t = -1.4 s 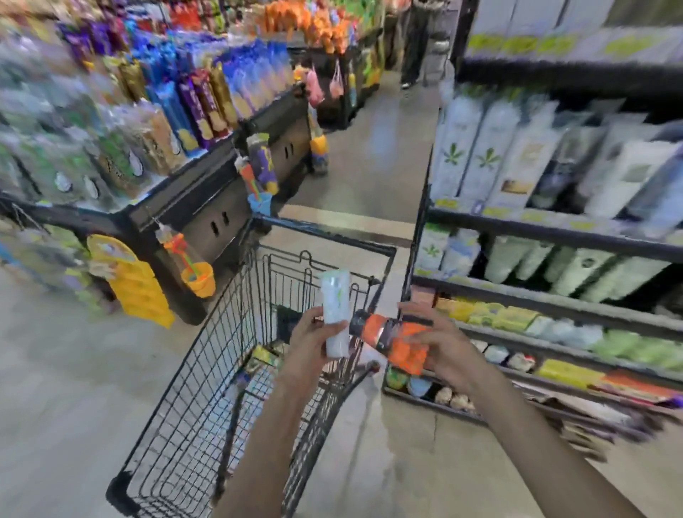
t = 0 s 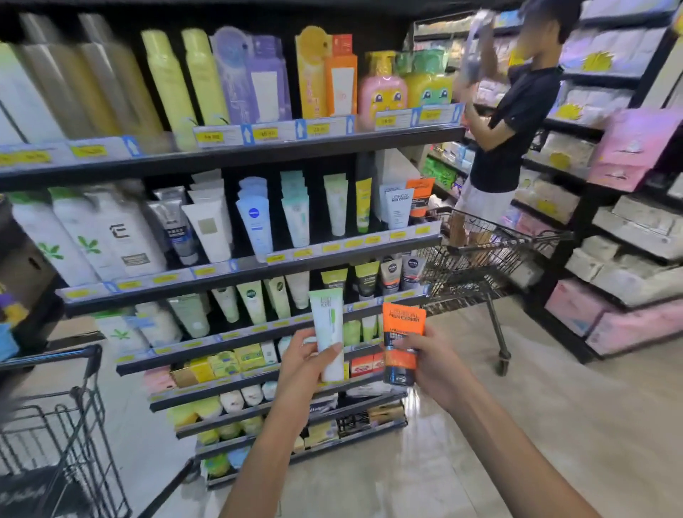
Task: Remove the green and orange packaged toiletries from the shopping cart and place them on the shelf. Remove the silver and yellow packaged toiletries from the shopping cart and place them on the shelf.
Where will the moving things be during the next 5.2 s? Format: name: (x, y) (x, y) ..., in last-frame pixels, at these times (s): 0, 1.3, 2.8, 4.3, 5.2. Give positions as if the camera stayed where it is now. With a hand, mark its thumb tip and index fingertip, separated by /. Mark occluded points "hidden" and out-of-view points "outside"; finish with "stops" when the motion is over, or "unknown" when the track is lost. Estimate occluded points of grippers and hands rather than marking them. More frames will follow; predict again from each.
white and light green tube: (329, 333) (364, 241) (337, 211) stops
orange L'Oreal tube: (402, 342) (429, 193) (423, 204) stops
left hand: (341, 348)/(327, 333) (379, 247)/(365, 241) (351, 224)/(335, 214) (190, 508)/(156, 513) outside
right hand: (392, 350)/(393, 329) (426, 203)/(428, 189) (376, 253)/(368, 232) (248, 432)/(233, 401) outside

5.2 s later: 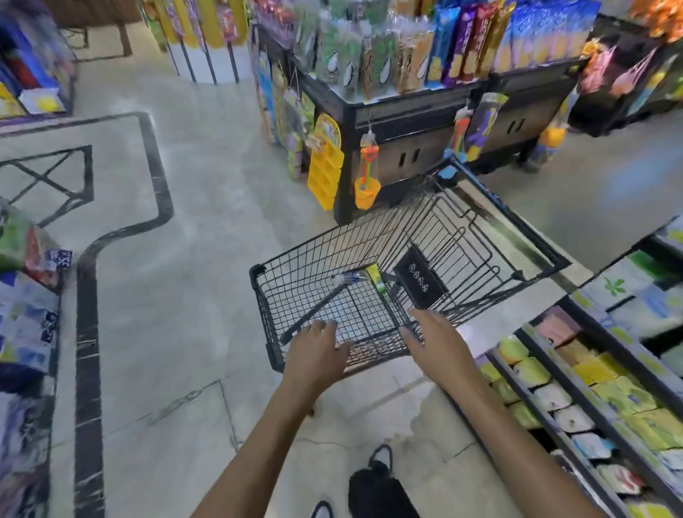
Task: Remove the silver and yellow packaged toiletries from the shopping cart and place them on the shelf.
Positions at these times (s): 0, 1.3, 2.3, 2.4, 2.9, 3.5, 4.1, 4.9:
silver men's face wash tube: (348, 279) (358, 273) (374, 251) (386, 238) (502, 263) outside outside outside
yellow tube with green cap: (376, 278) (372, 269) (398, 254) (410, 245) (539, 285) outside outside outside
left hand: (351, 339)/(334, 321) (347, 281)/(345, 273) (373, 263)/(369, 257) (386, 251)/(383, 245) (503, 284)/(495, 266) outside/(680, 403) outside outside
right hand: (403, 328)/(411, 310) (372, 279)/(378, 279) (388, 262)/(393, 260) (398, 253)/(405, 251) (515, 294)/(530, 287) outside outside outside

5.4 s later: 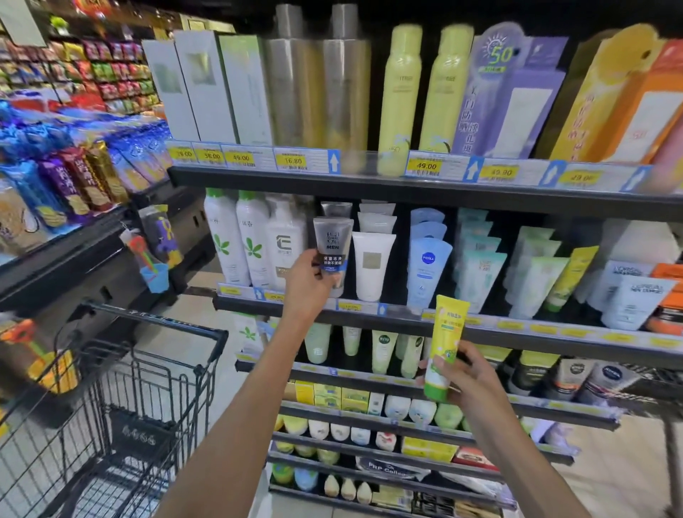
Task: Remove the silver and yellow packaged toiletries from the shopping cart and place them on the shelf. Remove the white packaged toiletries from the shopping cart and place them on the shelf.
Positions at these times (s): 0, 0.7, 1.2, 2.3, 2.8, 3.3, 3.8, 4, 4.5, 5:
silver men's face wash tube: (333, 252) (322, 260) (323, 255) (325, 261) stops
yellow tube with green cap: (444, 347) (467, 342) (548, 328) (575, 288) (591, 294) stops
left hand: (338, 277)/(332, 257) (332, 282)/(318, 260) (347, 288)/(333, 270) (463, 329)/(459, 314) (463, 336)/(460, 314) (463, 345)/(458, 317) (326, 440)/(307, 406) outside/(178, 492) outside outside
right hand: (435, 358)/(437, 343) (455, 355)/(458, 341) (530, 335)/(536, 328) (564, 304)/(586, 296) (575, 315)/(603, 294) (542, 354)/(563, 327) (397, 425)/(403, 378) (287, 492)/(294, 430) outside outside

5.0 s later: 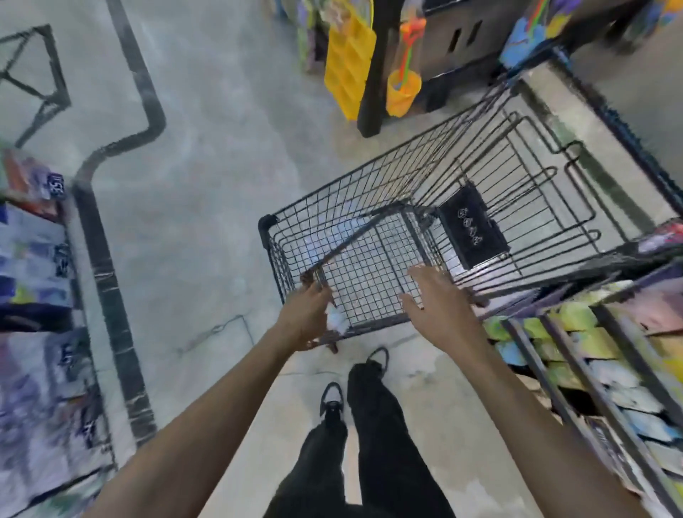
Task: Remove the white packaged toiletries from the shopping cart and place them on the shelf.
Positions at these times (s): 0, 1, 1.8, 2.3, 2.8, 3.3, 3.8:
plain white tube: (335, 318) (345, 313) (447, 257) (640, 357) outside outside outside
left hand: (320, 315)/(326, 292) (336, 315)/(342, 299) (437, 289)/(446, 248) (647, 376)/(622, 345) outside outside outside
right hand: (402, 292)/(411, 268) (409, 283)/(414, 270) (510, 299)/(527, 282) outside outside outside outside

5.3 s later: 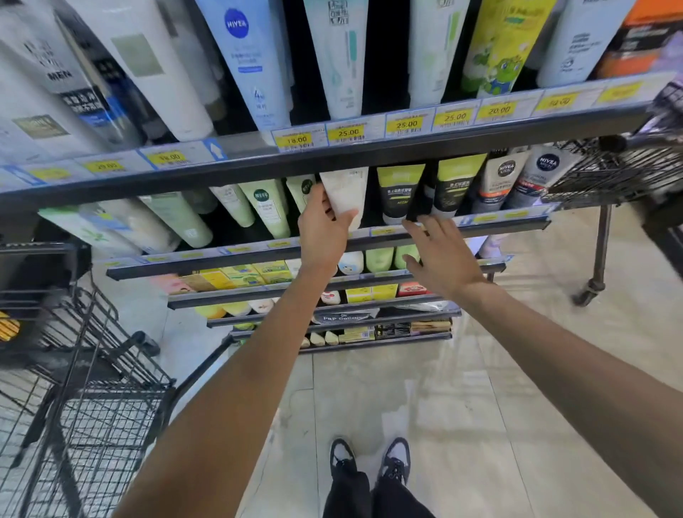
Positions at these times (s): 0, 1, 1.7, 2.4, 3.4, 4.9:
pale green Nivea tube: (302, 192) (302, 192) (302, 192) (302, 192) (302, 192) (306, 206)
left hand: (353, 210)/(335, 192) (339, 222)/(333, 203) (341, 224)/(335, 207) (345, 221)/(338, 204) (260, 235)/(241, 217) (273, 230)/(269, 214)
right hand: (406, 257)/(411, 223) (408, 261)/(410, 223) (407, 260)/(410, 224) (409, 261)/(411, 224) (316, 232)/(330, 210) (300, 230)/(315, 219)

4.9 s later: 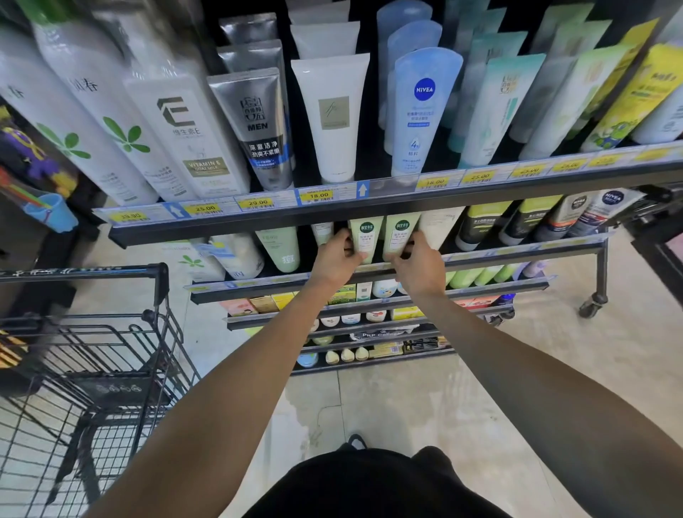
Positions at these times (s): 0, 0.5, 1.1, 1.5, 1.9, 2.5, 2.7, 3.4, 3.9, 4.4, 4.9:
wide sage green tube: (280, 249) (280, 249) (280, 249) (280, 249) (280, 249) (281, 248) (279, 247) (281, 249) (282, 249) (293, 255) hidden
black and lime tube: (479, 224) (479, 224) (479, 224) (479, 224) (479, 224) (482, 223) (480, 223) (483, 228) (482, 228) (518, 231) hidden
left hand: (365, 257)/(358, 240) (330, 253)/(317, 242) (338, 229)/(323, 235) (342, 244)/(322, 246) (345, 248)/(323, 249) (298, 268)/(272, 267) (300, 262)/(271, 258) (301, 262)/(279, 262) (300, 275)/(278, 264) (330, 287)/(299, 276) (385, 210)/(340, 184)
right hand: (388, 256)/(402, 246) (408, 252)/(421, 248) (418, 241)/(443, 234) (417, 241)/(436, 240) (420, 243)/(438, 238) (462, 235)/(492, 231) (453, 236)/(484, 234) (461, 243)/(484, 245) (472, 249)/(493, 244) (484, 246)/(505, 218) (513, 182)/(538, 146)

